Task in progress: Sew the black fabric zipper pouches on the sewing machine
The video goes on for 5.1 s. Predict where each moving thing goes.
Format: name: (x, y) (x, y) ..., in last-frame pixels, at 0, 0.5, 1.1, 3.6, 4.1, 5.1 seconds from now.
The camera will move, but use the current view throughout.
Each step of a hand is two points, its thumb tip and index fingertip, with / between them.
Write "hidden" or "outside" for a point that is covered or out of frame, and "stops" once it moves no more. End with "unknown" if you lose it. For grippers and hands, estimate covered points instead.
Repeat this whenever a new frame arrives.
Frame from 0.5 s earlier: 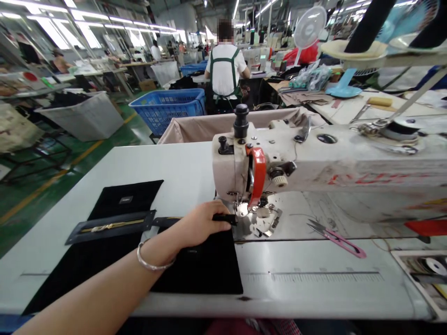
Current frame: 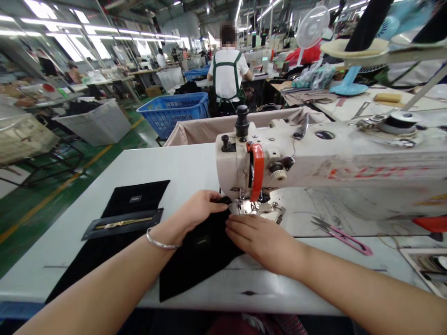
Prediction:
black fabric zipper pouch: (201, 247) (211, 225) (214, 225) (203, 220) stops
right hand: (239, 244)/(224, 234) (238, 230)/(231, 224) (244, 234)/(235, 223) (274, 230)/(264, 217) (255, 220)/(247, 209) (269, 194)/(271, 195)

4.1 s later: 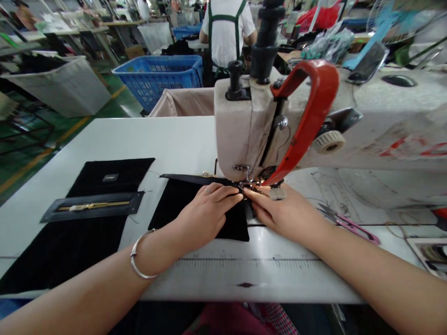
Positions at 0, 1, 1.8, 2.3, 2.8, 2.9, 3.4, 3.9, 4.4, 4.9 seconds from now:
black fabric zipper pouch: (196, 205) (193, 204) (199, 201) (198, 194) (201, 190) stops
left hand: (221, 211)/(244, 197) (222, 212)/(243, 198) (230, 222)/(244, 210) (233, 217)/(245, 209) (232, 222)/(242, 220) (231, 223)/(241, 220) (230, 214)/(241, 216) (233, 221)/(242, 219) (226, 202)/(233, 203) (235, 221)/(242, 219)
right hand: (255, 205)/(245, 193) (274, 177)/(275, 178) (258, 232)/(246, 228) (251, 237)/(246, 238) (255, 231)/(248, 234) (259, 231)/(250, 235) (257, 228)/(245, 226) (255, 228)/(244, 224) (255, 230)/(240, 223) (257, 230)/(244, 226)

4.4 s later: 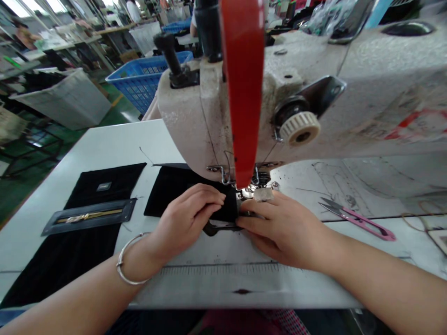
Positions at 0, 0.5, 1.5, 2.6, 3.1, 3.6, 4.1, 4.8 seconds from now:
black fabric zipper pouch: (190, 191) (191, 192) (189, 186) (181, 219) (222, 258) (207, 247) (204, 238) (207, 241)
left hand: (216, 205)/(224, 206) (228, 224)/(235, 221) (224, 211)/(234, 214) (220, 197)/(228, 194) (227, 222)/(233, 199) (212, 220)/(218, 191) (175, 252)/(169, 214) (228, 313)/(246, 295)
right hand: (250, 232)/(235, 226) (252, 232)/(239, 229) (251, 225)/(236, 216) (249, 214)/(236, 205) (251, 220)/(233, 210) (247, 219)/(233, 206) (249, 248)/(238, 221) (250, 303)/(254, 310)

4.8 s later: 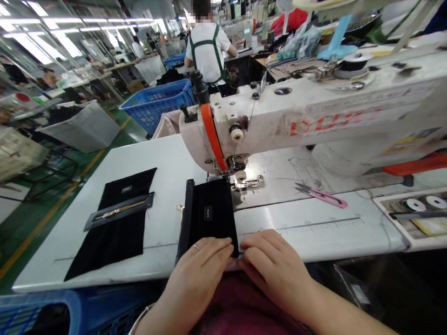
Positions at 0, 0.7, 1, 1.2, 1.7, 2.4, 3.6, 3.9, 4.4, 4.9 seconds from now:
black fabric zipper pouch: (210, 219) (213, 219) (212, 219) (213, 220) (213, 220) (212, 221) (210, 217) (210, 217) (210, 217) (208, 204)
left hand: (227, 262)/(240, 251) (194, 244)/(202, 238) (228, 261)/(239, 255) (230, 262)/(241, 254) (204, 253)/(211, 250) (210, 260)/(224, 256) (227, 254)/(236, 250) (225, 254)/(235, 247) (229, 263)/(240, 252) (224, 248)/(235, 244)
right hand: (243, 259)/(247, 264) (239, 260)/(231, 254) (247, 265)/(240, 263) (249, 266)/(242, 264) (251, 269)/(241, 263) (246, 215)/(233, 201) (259, 262)/(242, 253) (256, 265)/(241, 256) (257, 267)/(239, 256) (250, 252)/(233, 241)

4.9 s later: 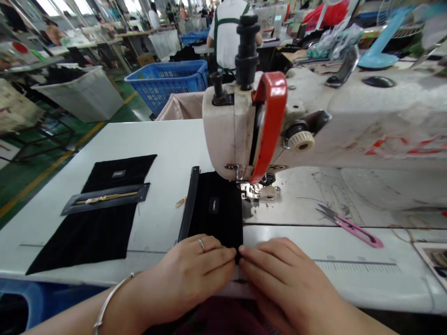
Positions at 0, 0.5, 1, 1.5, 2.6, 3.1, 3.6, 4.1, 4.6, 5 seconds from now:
black fabric zipper pouch: (213, 212) (214, 192) (210, 179) (205, 163) (204, 233) (207, 217) (202, 211) (200, 191) (195, 174) (197, 169)
left hand: (228, 277)/(240, 270) (227, 239)/(240, 238) (229, 212)/(238, 212) (230, 189)/(236, 190) (221, 209)/(241, 200) (221, 212)/(243, 206) (232, 242)/(244, 225) (232, 215)/(242, 204) (227, 200)/(236, 192) (228, 197)/(234, 194)
right hand: (258, 284)/(238, 265) (252, 256)/(237, 239) (251, 227)/(240, 213) (249, 210)/(242, 200) (254, 219)/(243, 212) (255, 223)/(243, 218) (254, 221)/(242, 216) (256, 214)/(241, 201) (264, 198)/(263, 198) (255, 201)/(264, 201)

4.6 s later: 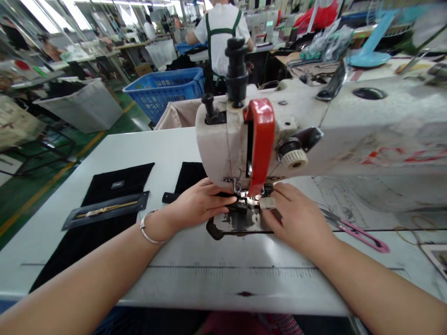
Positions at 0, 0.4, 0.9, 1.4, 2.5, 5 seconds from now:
left hand: (227, 209)/(236, 200) (228, 205)/(235, 202) (235, 212)/(242, 208) (236, 206)/(240, 206) (234, 201)/(239, 202) outside/(123, 260)
right hand: (264, 205)/(264, 205) (256, 209)/(265, 208) (250, 214)/(243, 214) (249, 211)/(245, 209) (247, 206)/(245, 206) unknown

